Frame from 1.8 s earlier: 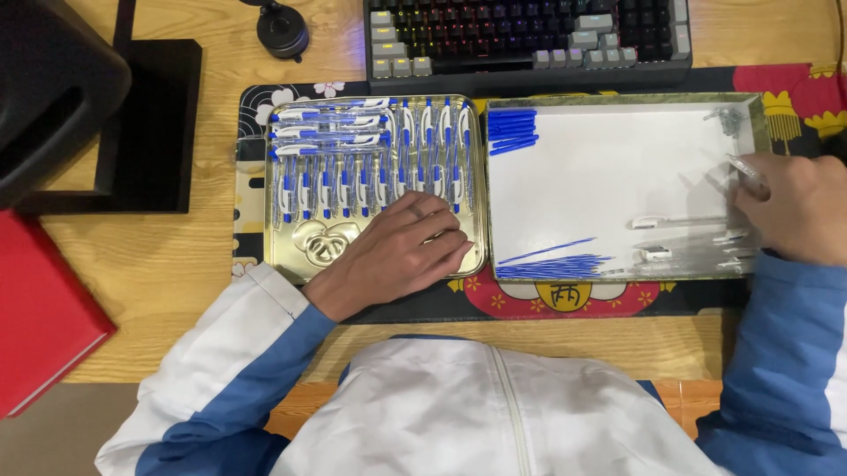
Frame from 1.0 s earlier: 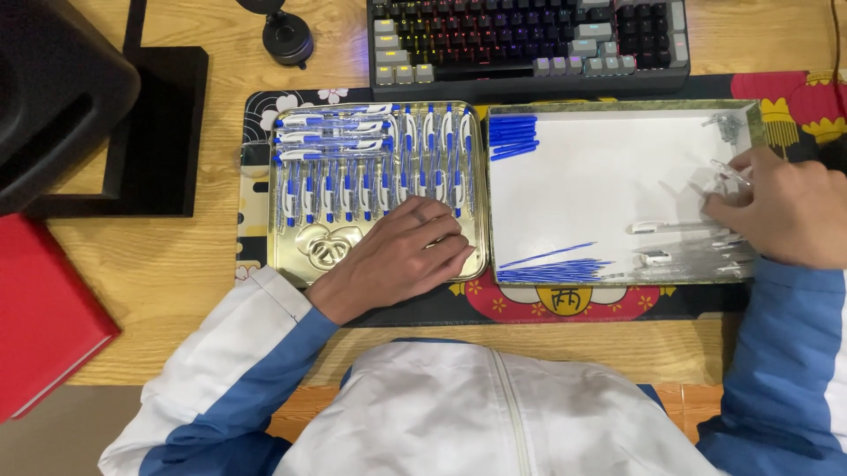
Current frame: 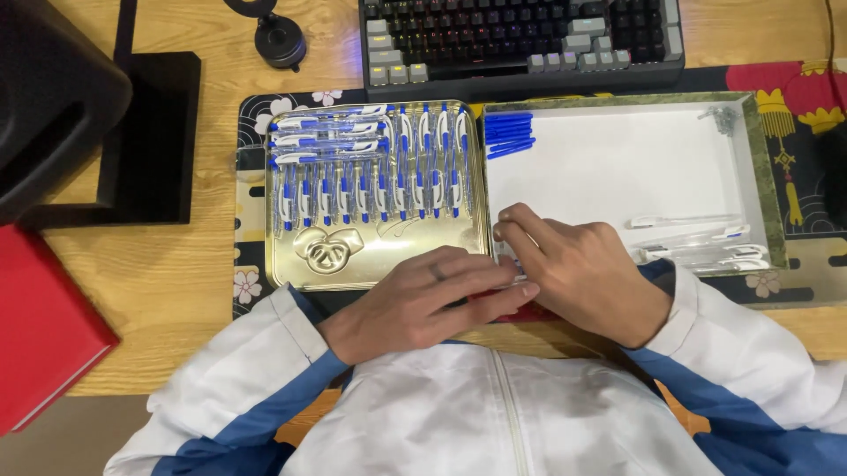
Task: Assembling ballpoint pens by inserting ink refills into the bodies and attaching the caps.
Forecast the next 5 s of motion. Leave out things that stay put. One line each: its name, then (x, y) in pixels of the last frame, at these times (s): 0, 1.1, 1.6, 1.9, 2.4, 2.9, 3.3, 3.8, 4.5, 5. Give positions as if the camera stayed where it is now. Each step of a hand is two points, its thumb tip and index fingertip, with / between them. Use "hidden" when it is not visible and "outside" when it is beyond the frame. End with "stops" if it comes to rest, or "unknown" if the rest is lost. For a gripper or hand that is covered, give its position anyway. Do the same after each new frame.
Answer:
clear pen barrel with white clip: (513, 275) (520, 227) (500, 202) (498, 198) (499, 198) (495, 196) (492, 197) (498, 207) stops
left hand: (505, 303)/(527, 283) (446, 229)/(466, 216) (447, 220)/(447, 203) (447, 215)/(448, 200) (446, 216)/(446, 199) (442, 213)/(445, 202) (439, 212)/(442, 199) (445, 218)/(448, 206) stops
right hand: (517, 246)/(516, 239) (544, 243)/(546, 199) (557, 197)/(544, 187) (563, 183)/(550, 183) (568, 180)/(551, 183) (569, 178)/(549, 180) (557, 189)/(545, 185) (544, 225)/(529, 187) (534, 268)/(536, 268) (542, 265)/(540, 260)

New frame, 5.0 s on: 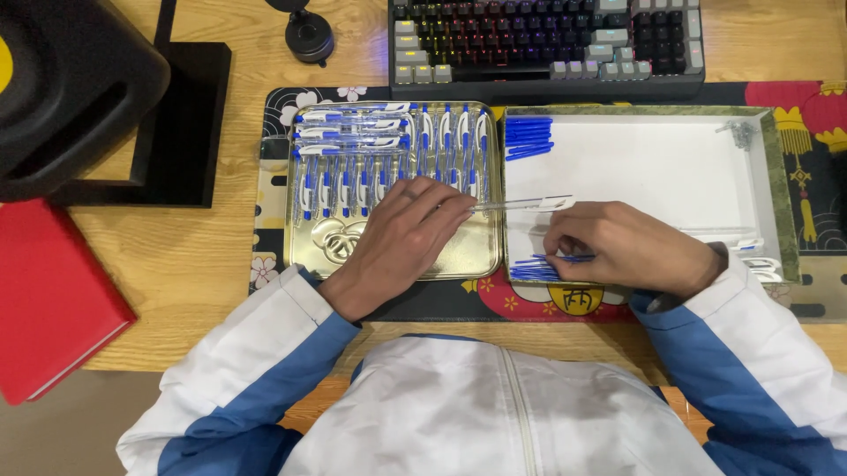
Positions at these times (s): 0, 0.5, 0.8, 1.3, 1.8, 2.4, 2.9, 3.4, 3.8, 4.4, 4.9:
clear pen barrel with white clip: (517, 205) (515, 196) (514, 195) (514, 194) (515, 193) (516, 193) (518, 194) (517, 195) (515, 194) stops
thin blue ink refill: (566, 258) (602, 209) (627, 180) (665, 162) (659, 164) (604, 173) (512, 196) (511, 196) stops
blue pen plunger cap: hidden hidden hidden hidden hidden hidden (529, 151) (529, 151) (539, 180) (565, 208) (596, 177)
right hand: (557, 264)/(555, 259) (614, 194)/(624, 190) (677, 165)/(677, 159) (727, 150)/(724, 142) (721, 151)/(716, 142) (667, 151)/(663, 150) (539, 226)/(573, 222) (543, 215)/(549, 185) (563, 208)/(548, 179) (557, 210)/(572, 197) (597, 176)/(589, 174)

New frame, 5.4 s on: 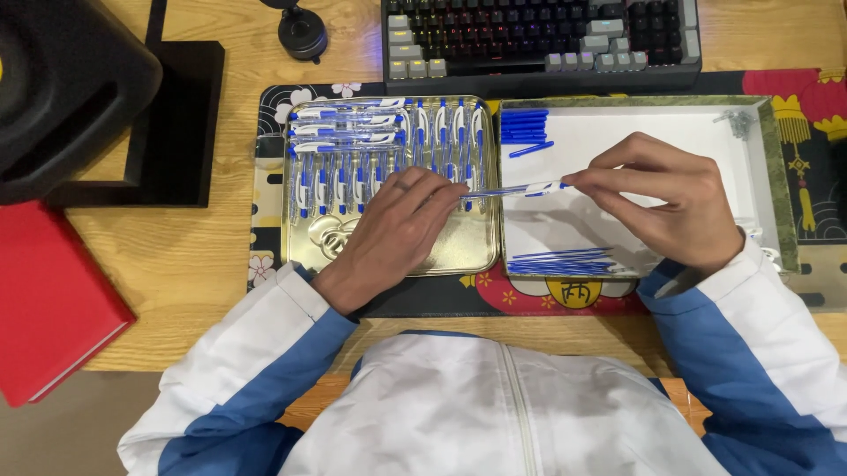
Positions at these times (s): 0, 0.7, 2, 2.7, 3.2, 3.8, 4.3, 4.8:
clear pen barrel with white clip: (507, 192) (508, 197) (506, 190) (506, 194) (516, 216) (514, 227) (507, 240) (505, 227)
blue pen plunger cap: (566, 184) (561, 198) (590, 188) (587, 196) (575, 218) hidden hidden hidden
left hand: (456, 204)/(462, 188) (447, 206)/(466, 190) (448, 196)/(463, 181) (453, 203)/(468, 189) (466, 225)/(484, 209) (468, 224)/(487, 206) (467, 231)/(490, 223) (462, 226)/(484, 215)
right hand: (583, 188)/(571, 179) (582, 214)/(559, 195) (596, 202)/(575, 178) (592, 212)/(568, 184) (569, 235)/(540, 199) (573, 252)/(540, 230) (531, 259)/(511, 239) (525, 238)/(508, 225)

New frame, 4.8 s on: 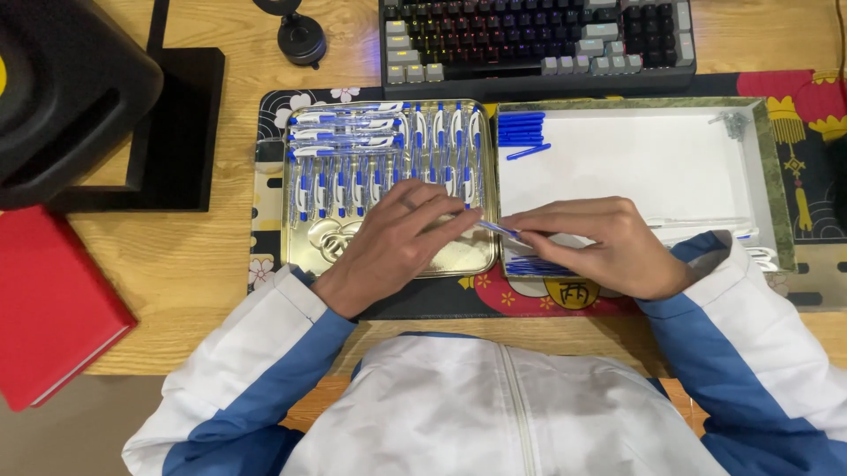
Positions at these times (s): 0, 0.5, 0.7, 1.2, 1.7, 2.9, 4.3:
clear pen barrel with white clip: (500, 230) (365, 162) (359, 164) (353, 162) (345, 158) stops
clear pen barrel with white clip: (696, 222) (696, 222) (696, 222) (696, 222) (696, 222) (683, 221) (725, 127)
left hand: (458, 229)/(480, 218) (335, 163)/(341, 157) (332, 168)/(337, 163) (327, 171)/(326, 167) (317, 164)/(313, 156) (329, 170)/(327, 162) (326, 168)/(320, 174)
right hand: (520, 241)/(504, 228) (542, 210)/(521, 195) (548, 206)/(530, 197) (550, 221)/(533, 222) (571, 216)/(548, 224) (690, 222)/(676, 207) (732, 132)/(733, 117)

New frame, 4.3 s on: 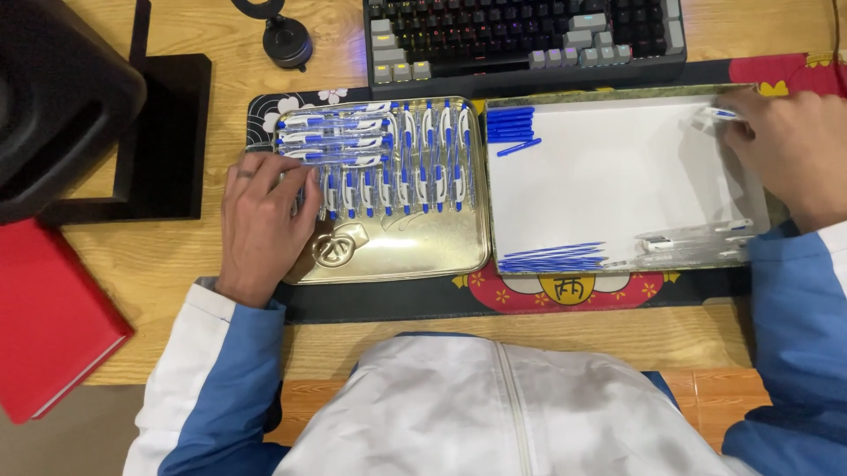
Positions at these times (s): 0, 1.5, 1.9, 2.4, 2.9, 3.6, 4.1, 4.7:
clear pen barrel with white clip: (721, 115) (718, 113) (725, 116) (727, 115) (727, 114) (579, 204) (547, 229) (536, 235)
left hand: (316, 173)/(309, 178) (311, 172)/(312, 170) (312, 172)/(310, 170) (312, 173)/(310, 173) (313, 172)/(311, 175) (515, 232)/(513, 207) (534, 260)/(532, 238) (507, 239)/(521, 228)
right hand: (728, 120)/(729, 104) (712, 118)/(717, 107) (717, 127)/(727, 104) (723, 126)/(736, 108) (713, 126)/(737, 108) (572, 212)/(581, 188) (544, 231)/(554, 215) (536, 239)/(540, 231)

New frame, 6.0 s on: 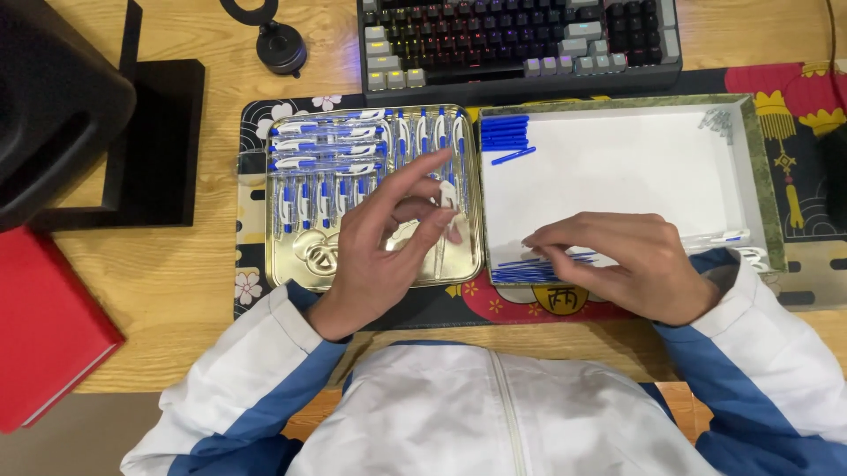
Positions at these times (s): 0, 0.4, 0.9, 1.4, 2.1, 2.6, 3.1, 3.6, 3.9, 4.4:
clear pen barrel with white clip: (445, 212) (507, 249) (501, 250) (483, 252) (495, 206) (485, 197) stops
thin blue ink refill: hidden hidden hidden hidden hidden hidden hidden (524, 264) (544, 233) (633, 188)
left hand: (452, 216)/(444, 160) (488, 259)/(517, 233) (492, 262)/(514, 235) (501, 260)/(521, 229) (465, 225)/(475, 202) (459, 217)/(465, 194) (462, 218)/(466, 196) (464, 217)/(470, 197) stops
right hand: (546, 258)/(535, 246) (538, 259)/(529, 240) (540, 256)/(530, 243) (531, 260)/(515, 250) (540, 239)/(534, 218) (532, 275)/(526, 271) (531, 273)/(531, 271) (530, 270)/(520, 264) (548, 236)/(541, 231) (665, 177)/(660, 177)

